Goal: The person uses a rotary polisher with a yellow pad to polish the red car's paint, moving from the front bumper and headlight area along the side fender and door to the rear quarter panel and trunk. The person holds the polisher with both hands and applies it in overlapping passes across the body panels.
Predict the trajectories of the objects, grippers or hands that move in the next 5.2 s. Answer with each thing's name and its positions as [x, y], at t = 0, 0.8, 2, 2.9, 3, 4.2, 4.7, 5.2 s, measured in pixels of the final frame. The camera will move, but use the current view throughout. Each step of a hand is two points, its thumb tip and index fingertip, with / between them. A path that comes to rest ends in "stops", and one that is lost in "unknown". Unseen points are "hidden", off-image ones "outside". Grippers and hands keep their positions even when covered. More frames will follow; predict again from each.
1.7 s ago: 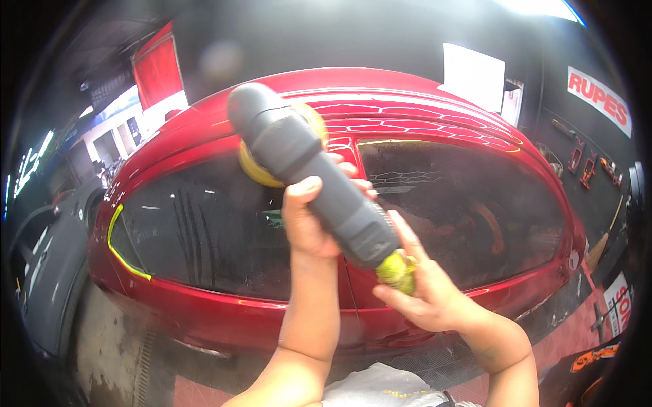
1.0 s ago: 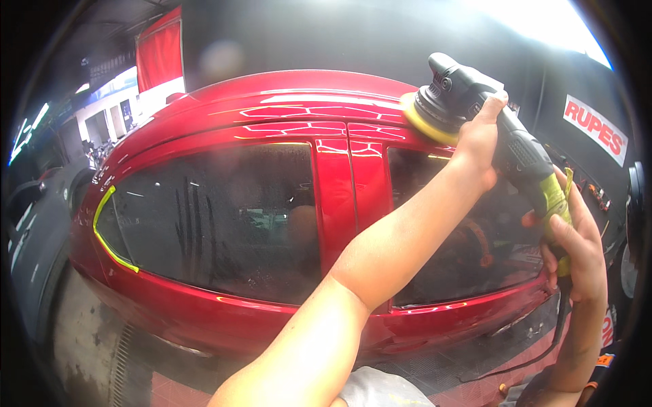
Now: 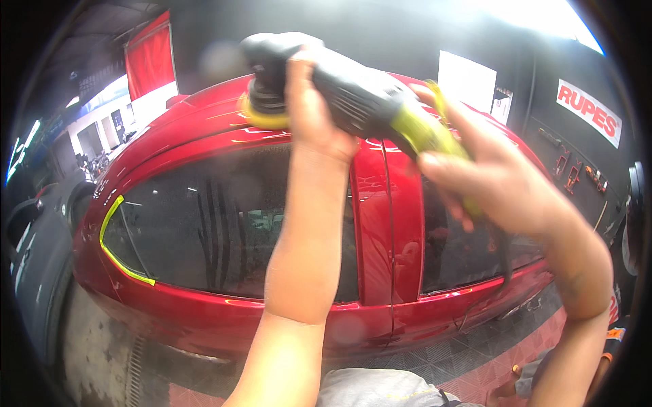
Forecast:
black rotary polisher with yellow pad: [336, 90] [443, 151] [414, 160] [110, 208] [105, 206] [171, 103] [100, 139] [222, 99]
left hand: [308, 50]/[330, 48] [471, 157]/[465, 154] [437, 174]/[437, 167] [102, 196]/[121, 184] [96, 195]/[113, 183] [162, 78]/[198, 72] [93, 118]/[114, 105] [227, 65]/[260, 64]
right hand: [424, 170]/[416, 107] [453, 282]/[462, 244] [392, 291]/[416, 264] [145, 290]/[142, 229] [139, 288]/[130, 227] [160, 138]/[220, 83] [87, 153]/[112, 121] [211, 198]/[273, 132]

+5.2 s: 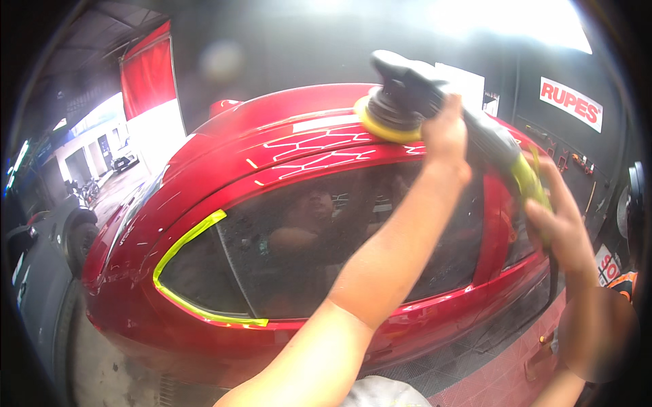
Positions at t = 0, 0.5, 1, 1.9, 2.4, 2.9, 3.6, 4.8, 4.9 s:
black rotary polisher with yellow pad: [453, 117] [464, 148] [195, 235] [329, 198] [152, 248] [255, 174] [157, 198] [455, 196] [484, 196]
left hand: [455, 88]/[460, 93] [484, 141]/[481, 142] [184, 239]/[208, 211] [331, 238]/[343, 212] [122, 231]/[160, 208] [232, 111]/[274, 110] [133, 161]/[161, 154] [462, 194]/[469, 198] [496, 205]/[496, 205]
right hand: [529, 201]/[525, 162] [501, 271]/[520, 229] [294, 327]/[275, 280] [369, 338]/[381, 298] [229, 362]/[200, 280] [279, 369]/[372, 235] [180, 314]/[201, 211] [448, 302]/[455, 265] [479, 292]/[486, 259]

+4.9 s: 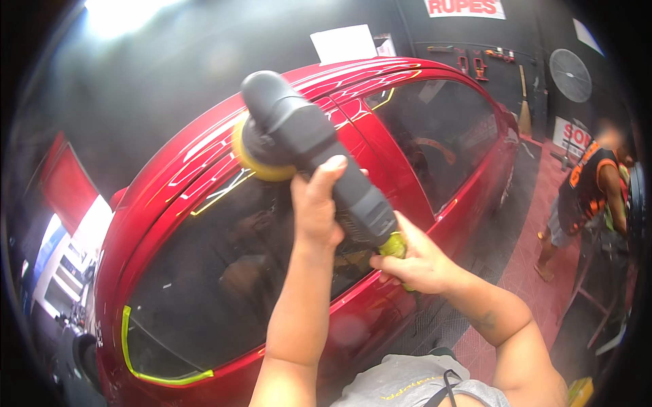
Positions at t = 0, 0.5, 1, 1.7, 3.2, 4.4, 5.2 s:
black rotary polisher with yellow pad: [318, 155] [402, 167] [391, 137] [396, 173] [384, 134] [446, 266] [417, 204]
left hand: [334, 156]/[345, 153] [452, 175]/[433, 159] [435, 141]/[417, 128] [448, 179]/[426, 160] [428, 127]/[416, 125] [481, 250]/[457, 243] [464, 192]/[435, 184]
right hand: [374, 261]/[370, 217] [461, 221]/[451, 195] [454, 193]/[441, 165] [459, 222]/[447, 186] [451, 174]/[434, 149] [491, 252]/[471, 237] [468, 219]/[450, 195]

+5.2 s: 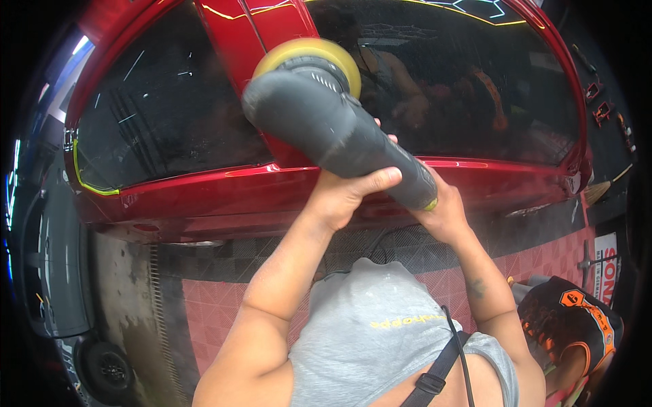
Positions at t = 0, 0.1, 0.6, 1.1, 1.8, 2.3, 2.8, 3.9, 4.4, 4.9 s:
black rotary polisher with yellow pad: [336, 132] [345, 166] [355, 224] [354, 214] [266, 97] [262, 146] [199, 72] [302, 196] [312, 206] [307, 209]
left hand: [399, 174]/[379, 126] [403, 205]/[386, 159] [392, 248]/[383, 216] [395, 243]/[385, 212] [303, 184]/[309, 145] [256, 221]/[263, 174] [144, 145]/[179, 104] [246, 254]/[250, 208] [258, 264]/[259, 216] [255, 269]/[251, 221]
right hand: [407, 205]/[413, 157] [410, 220]/[413, 177] [408, 262]/[406, 227] [406, 257]/[407, 221] [277, 207]/[311, 173] [236, 223]/[298, 178] [161, 58]/[235, 39] [279, 213]/[287, 186] [285, 223]/[296, 198] [279, 232]/[291, 200]

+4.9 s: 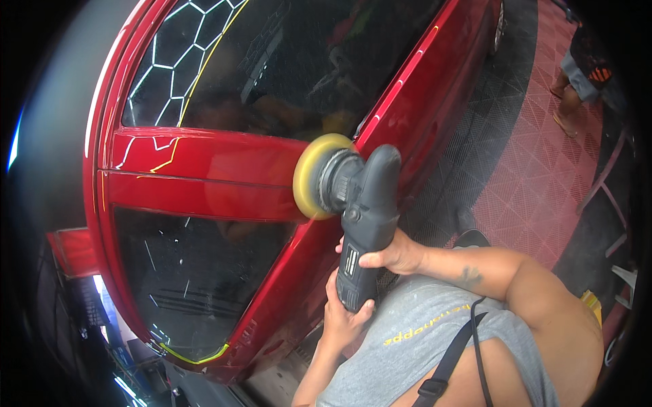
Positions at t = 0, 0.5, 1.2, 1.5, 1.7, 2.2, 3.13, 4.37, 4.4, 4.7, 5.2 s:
black rotary polisher with yellow pad: [365, 219] [387, 208] [380, 238] [324, 298] [309, 308] [378, 240] [284, 320] [306, 322] [302, 326] [269, 352] [277, 324]
left hand: [375, 302]/[336, 270] [394, 280]/[364, 247] [393, 295]/[364, 270] [341, 339]/[318, 319] [330, 347]/[310, 331] [376, 294]/[355, 270] [321, 352]/[304, 337] [324, 348]/[316, 326] [322, 350]/[313, 329] [286, 366]/[279, 351] [296, 358]/[286, 340]
right hand: [361, 264]/[345, 228] [378, 242]/[370, 209] [370, 270]/[366, 243] [315, 333]/[313, 309] [306, 346]/[302, 319] [373, 261]/[367, 239] [284, 360]/[285, 327] [324, 344]/[321, 324] [320, 346]/[317, 327] [297, 364]/[283, 345] [322, 350]/[319, 328]

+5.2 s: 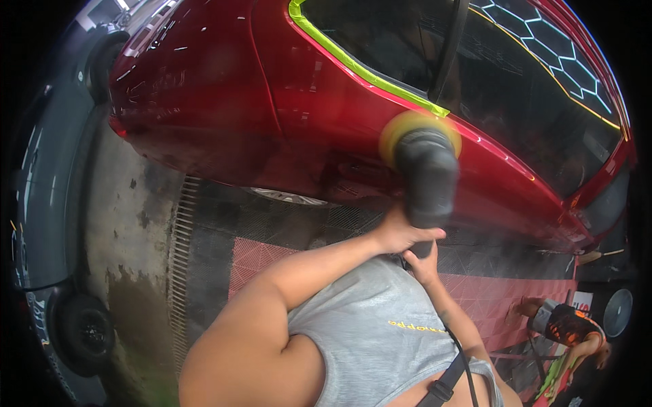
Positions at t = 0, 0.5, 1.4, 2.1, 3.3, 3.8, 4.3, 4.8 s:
black rotary polisher with yellow pad: [426, 178] [380, 168] [407, 177] [485, 221] [508, 222] [501, 221] [445, 217] [474, 219]
left hand: [441, 239]/[439, 208] [411, 214]/[409, 185] [429, 226]/[425, 208] [489, 256]/[489, 235] [506, 260]/[508, 246] [499, 259]/[504, 240] [458, 259]/[465, 231] [491, 261]/[496, 233]
right hand: [402, 251]/[420, 228] [386, 246]/[406, 218] [392, 251]/[409, 226] [445, 265]/[438, 257] [477, 257]/[475, 251] [474, 262]/[473, 254] [436, 270]/[446, 248] [467, 270]/[476, 246]

